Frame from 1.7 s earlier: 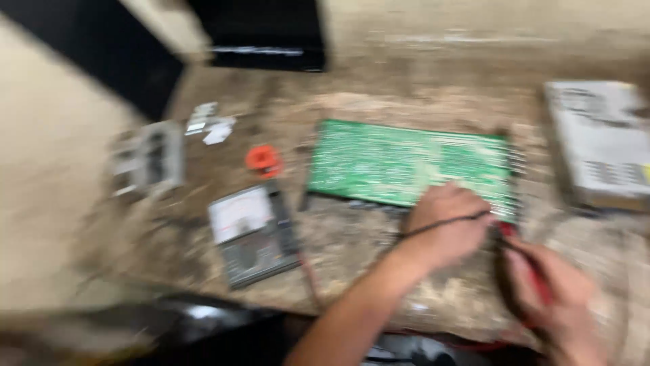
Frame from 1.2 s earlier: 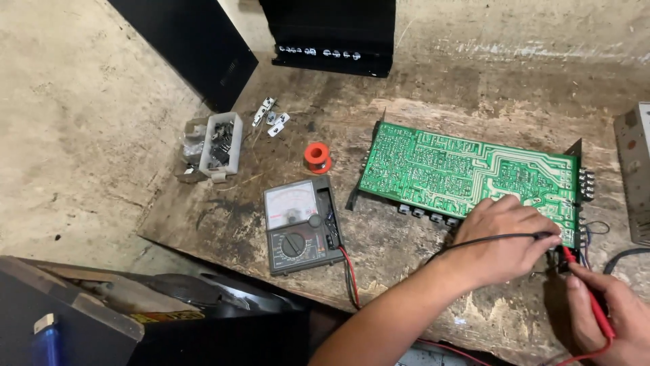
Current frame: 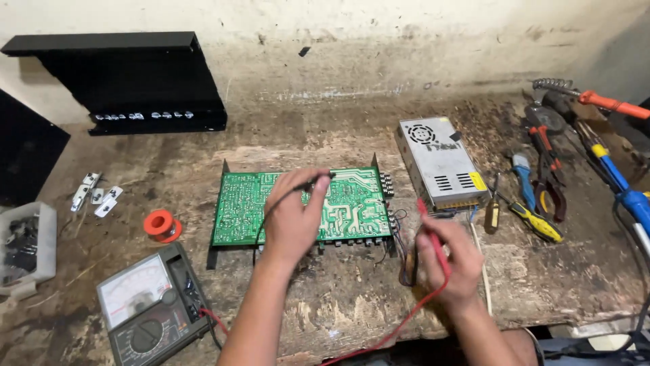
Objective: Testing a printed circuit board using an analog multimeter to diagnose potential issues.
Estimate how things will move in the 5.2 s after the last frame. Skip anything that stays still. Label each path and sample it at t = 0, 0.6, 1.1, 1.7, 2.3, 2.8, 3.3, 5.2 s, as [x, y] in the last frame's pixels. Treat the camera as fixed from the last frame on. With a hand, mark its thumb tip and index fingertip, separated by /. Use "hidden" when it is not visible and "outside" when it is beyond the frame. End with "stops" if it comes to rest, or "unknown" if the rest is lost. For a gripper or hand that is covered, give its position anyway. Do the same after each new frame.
red multimeter probe: [435, 240] [389, 200] [395, 197] [389, 202] [387, 203] [382, 194] [382, 193] hidden
right hand: [422, 239]/[425, 223] [371, 193]/[368, 189] [384, 188]/[379, 190] [377, 194]/[372, 196] [372, 194]/[367, 195] [369, 183]/[362, 182] [371, 184]/[363, 182] unknown

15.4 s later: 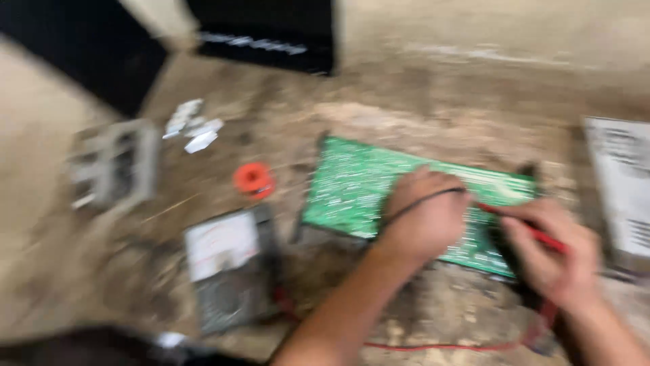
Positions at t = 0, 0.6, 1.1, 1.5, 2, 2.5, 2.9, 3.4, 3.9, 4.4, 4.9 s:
red multimeter probe: [524, 228] [519, 228] [529, 236] [521, 229] [522, 231] [524, 232] [524, 232] [526, 232] [526, 231] [521, 233] [533, 240]
black multimeter probe: [459, 190] [456, 191] [450, 181] [453, 187] [454, 190] [455, 190] [454, 190] [454, 193] [454, 194] [448, 185] [443, 180]
left hand: [467, 197]/[458, 204] [465, 196]/[460, 198] [462, 185]/[459, 182] [466, 191]/[463, 191] [465, 194]/[464, 196] [466, 199]/[459, 202] [464, 196]/[453, 205] [465, 197]/[462, 199] [466, 198]/[463, 197] [461, 191]/[458, 192] [458, 184]/[455, 184]

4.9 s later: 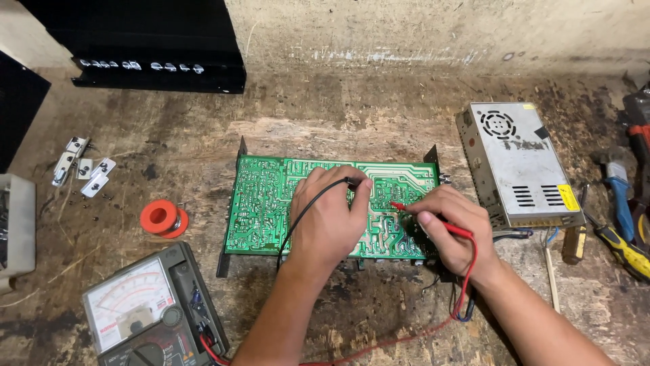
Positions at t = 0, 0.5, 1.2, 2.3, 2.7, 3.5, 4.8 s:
red multimeter probe: [435, 222] [454, 212] [428, 211] [415, 210] [415, 210] [415, 217] [422, 207]
left hand: [365, 183]/[363, 183] [362, 177]/[359, 175] [358, 184]/[354, 189] [362, 188]/[358, 196] [362, 189]/[357, 196] [363, 186]/[361, 187] [361, 185]/[359, 186]
right hand: [419, 212]/[407, 211] [430, 206]/[426, 211] [415, 209]/[408, 196] [406, 213]/[398, 205] [407, 214]/[398, 205] [407, 218]/[397, 212] [413, 206]/[406, 201]

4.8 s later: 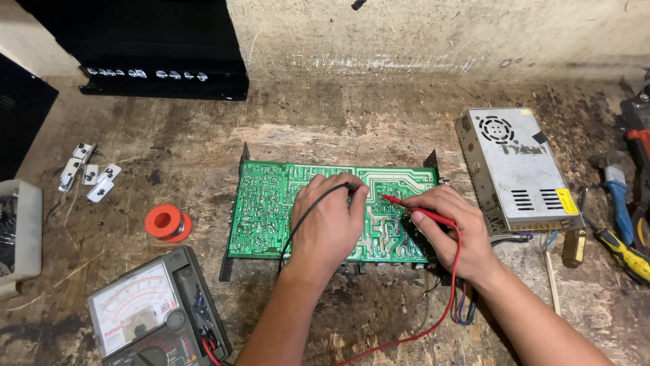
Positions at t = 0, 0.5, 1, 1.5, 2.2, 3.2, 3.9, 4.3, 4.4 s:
red multimeter probe: [422, 210] [439, 200] [439, 204] [452, 207] [461, 206] [457, 206] stops
black multimeter probe: [352, 186] [374, 189] [382, 195] stops
left hand: [362, 189]/[360, 189] [383, 189]/[381, 181] [392, 197]/[390, 187] stops
right hand: [413, 209]/[406, 204] [432, 197]/[423, 193] [432, 199]/[423, 198] [446, 195]/[436, 203] [452, 190]/[444, 205] [443, 196]/[439, 203] stops

